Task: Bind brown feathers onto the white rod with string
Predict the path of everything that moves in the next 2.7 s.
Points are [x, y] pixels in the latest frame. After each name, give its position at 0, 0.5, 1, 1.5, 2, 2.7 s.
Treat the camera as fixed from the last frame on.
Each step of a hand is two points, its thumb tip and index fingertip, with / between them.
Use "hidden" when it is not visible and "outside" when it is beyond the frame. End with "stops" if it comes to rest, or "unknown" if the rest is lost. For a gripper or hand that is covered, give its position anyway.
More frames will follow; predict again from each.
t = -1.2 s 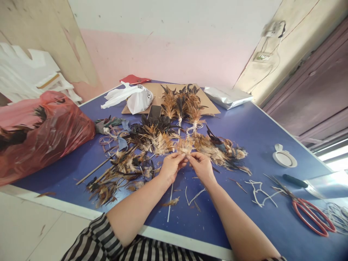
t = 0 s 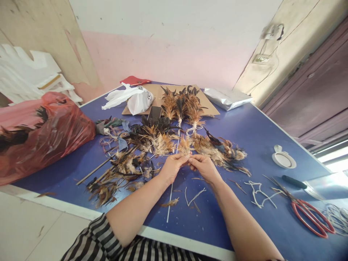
small bunch of light brown feathers: [185, 147] [184, 148] [187, 148] [191, 151] stops
left hand: [189, 156]/[192, 156] [188, 156]/[190, 156] [190, 158]/[191, 160] [193, 163]/[193, 168] [192, 160]/[192, 164] [195, 163]/[195, 166]
right hand: [189, 159]/[187, 162] [189, 162]/[190, 164] [192, 160]/[194, 159] [196, 155]/[195, 156] [196, 158]/[195, 159] [192, 159]/[192, 163]

